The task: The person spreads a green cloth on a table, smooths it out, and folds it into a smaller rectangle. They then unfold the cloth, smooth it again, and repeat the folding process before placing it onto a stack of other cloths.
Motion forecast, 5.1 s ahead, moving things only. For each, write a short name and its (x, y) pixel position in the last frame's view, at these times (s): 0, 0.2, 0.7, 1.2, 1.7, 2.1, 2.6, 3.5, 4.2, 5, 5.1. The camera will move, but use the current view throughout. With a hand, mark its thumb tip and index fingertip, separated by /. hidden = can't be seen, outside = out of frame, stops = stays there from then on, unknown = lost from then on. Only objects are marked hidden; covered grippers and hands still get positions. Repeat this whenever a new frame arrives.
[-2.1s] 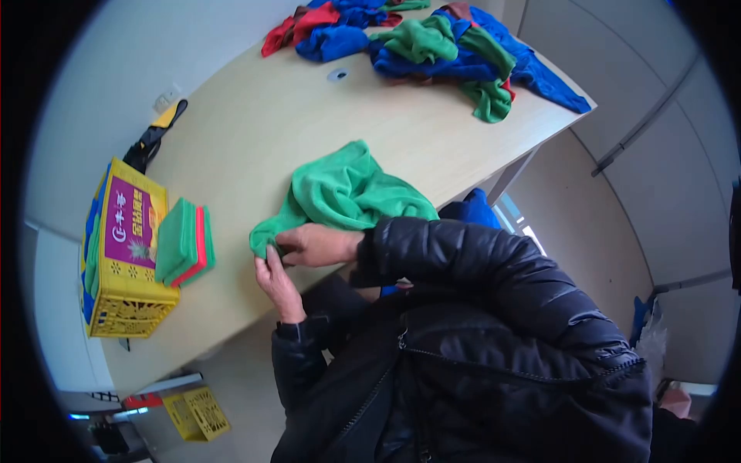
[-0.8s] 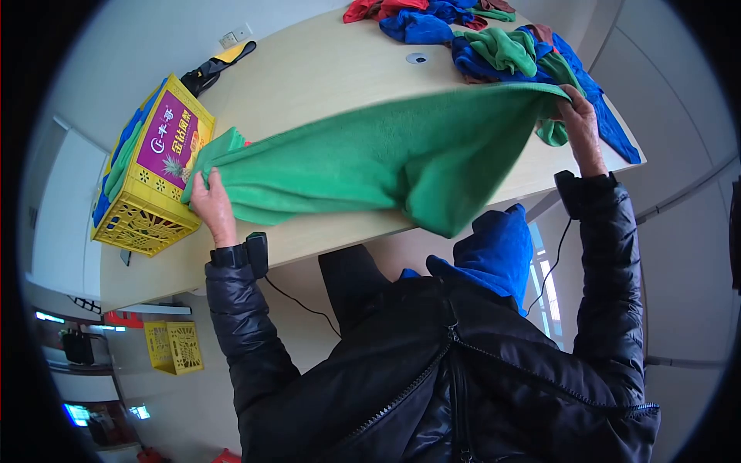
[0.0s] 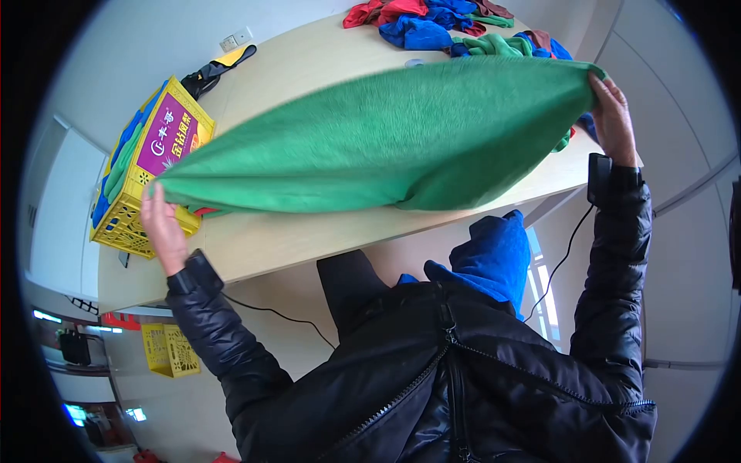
green cloth: (388, 139) (363, 133) (370, 191) (370, 197) (383, 206) (384, 192) (380, 182) (386, 209) (400, 90) (347, 149) (375, 155)
left hand: (156, 187)/(159, 179) (124, 193)/(127, 180) (196, 170)/(200, 167) (225, 151)/(221, 154) (370, 163)/(365, 166) (386, 181)/(381, 181) (399, 191)/(395, 187) (333, 132)/(332, 131) (238, 51)/(238, 54) (317, 20)/(322, 20) (352, 41)/(356, 38)
right hand: (592, 77)/(581, 72) (611, 66)/(599, 61) (516, 91)/(511, 95) (474, 101)/(472, 107) (393, 163)/(394, 160) (395, 180)/(398, 179) (402, 181)/(395, 191) (454, 196)/(446, 191) (520, 57)/(511, 47) (439, 171)/(428, 174) (454, 178)/(446, 180)

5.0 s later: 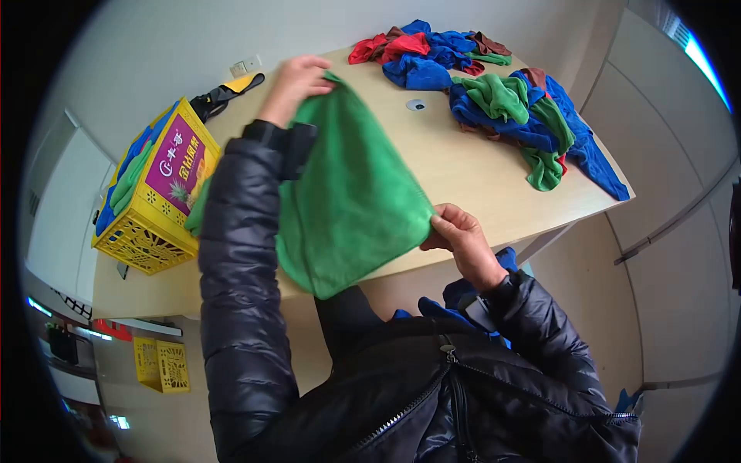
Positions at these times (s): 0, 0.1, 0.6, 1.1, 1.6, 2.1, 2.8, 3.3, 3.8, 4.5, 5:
green cloth: (347, 194) (372, 198) (385, 212) (387, 209) (387, 208) (388, 199) (388, 211) (388, 206) (371, 167) (378, 150) (387, 204)
left hand: (324, 66)/(329, 66) (355, 89)/(359, 85) (326, 266)/(321, 254) (325, 265)/(324, 258) (363, 280)/(347, 262) (328, 265)/(326, 253) (328, 276)/(325, 265) (323, 267)/(323, 261) (233, 146)/(235, 138) (294, 201)/(293, 194) (322, 272)/(323, 267)
right hand: (431, 218)/(421, 220) (446, 222)/(438, 223) (465, 227)/(462, 218) (473, 230)/(463, 219) (471, 216)/(464, 210) (474, 209)/(467, 207) (475, 233)/(469, 228) (477, 224)/(473, 218) (501, 97)/(492, 88) (470, 161)/(465, 154) (476, 231)/(471, 226)

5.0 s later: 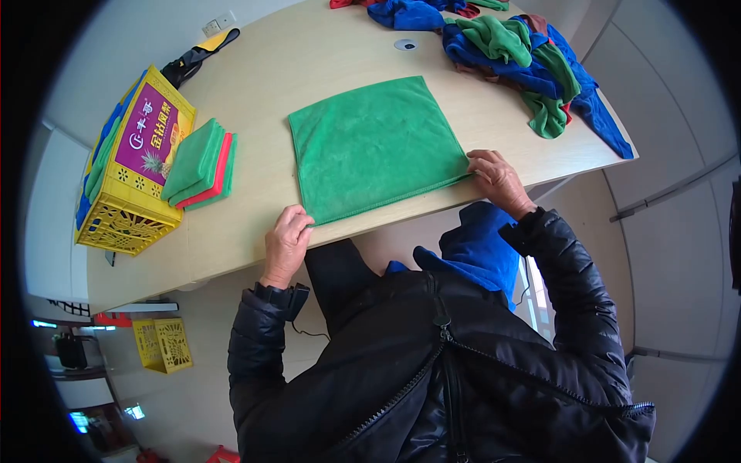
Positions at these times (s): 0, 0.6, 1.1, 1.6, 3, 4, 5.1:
left hand: (307, 228)/(308, 222) (355, 169)/(360, 142) (339, 129)/(330, 107) (377, 120)/(370, 97) (418, 120)/(410, 95) (337, 204)/(321, 176) (325, 162)/(309, 139)
right hand: (479, 176)/(473, 171) (407, 199)/(408, 165) (406, 204)/(408, 168) (407, 204)/(410, 169) (412, 204)/(415, 171) (419, 163)/(426, 132) unknown

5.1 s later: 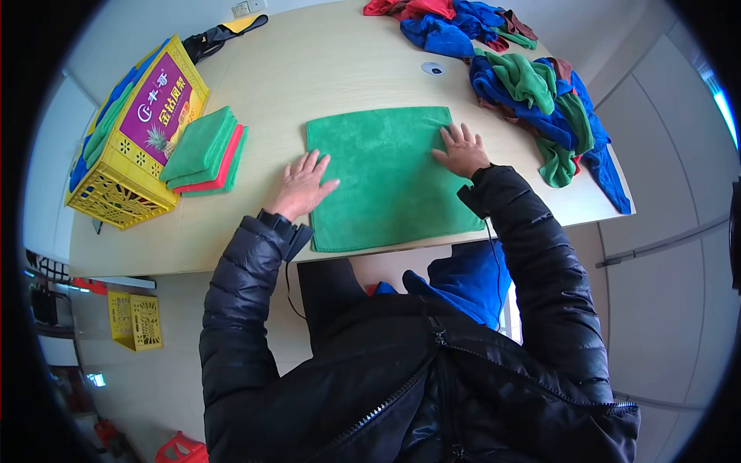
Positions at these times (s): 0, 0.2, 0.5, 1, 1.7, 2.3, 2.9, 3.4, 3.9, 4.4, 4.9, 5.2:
green cloth: (390, 177) (390, 177) (390, 177) (390, 177) (390, 177) (390, 177) (390, 177) (390, 177) (383, 190) (384, 206) (371, 176) (372, 179)
left hand: (337, 178)/(324, 150) (347, 155)/(335, 130) (343, 150)/(330, 127) (368, 137)/(361, 114) (349, 128)/(335, 111) (372, 210)/(365, 177) (266, 200)/(329, 178) (346, 255)/(340, 216) (326, 266)/(332, 253) (313, 274)/(314, 266) (306, 164)/(302, 166) (303, 171)/(294, 179)

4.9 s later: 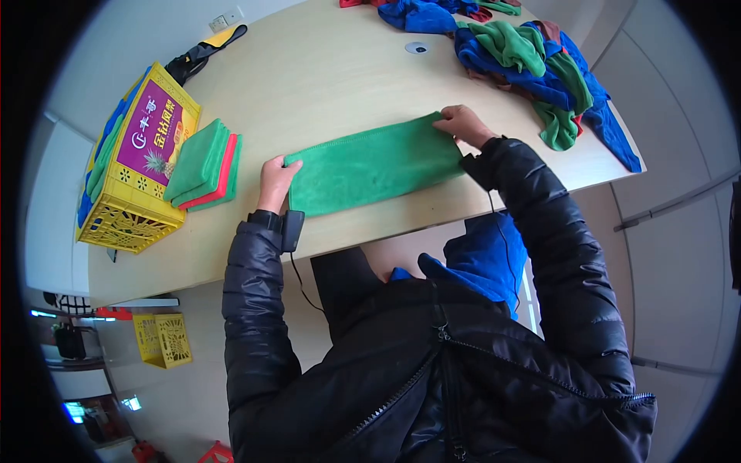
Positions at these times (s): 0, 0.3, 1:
left hand: (300, 161)/(297, 164) (298, 168)/(291, 177) (301, 200)/(295, 209)
right hand: (434, 125)/(439, 127) (437, 129)/(443, 133) (459, 163)/(464, 153)

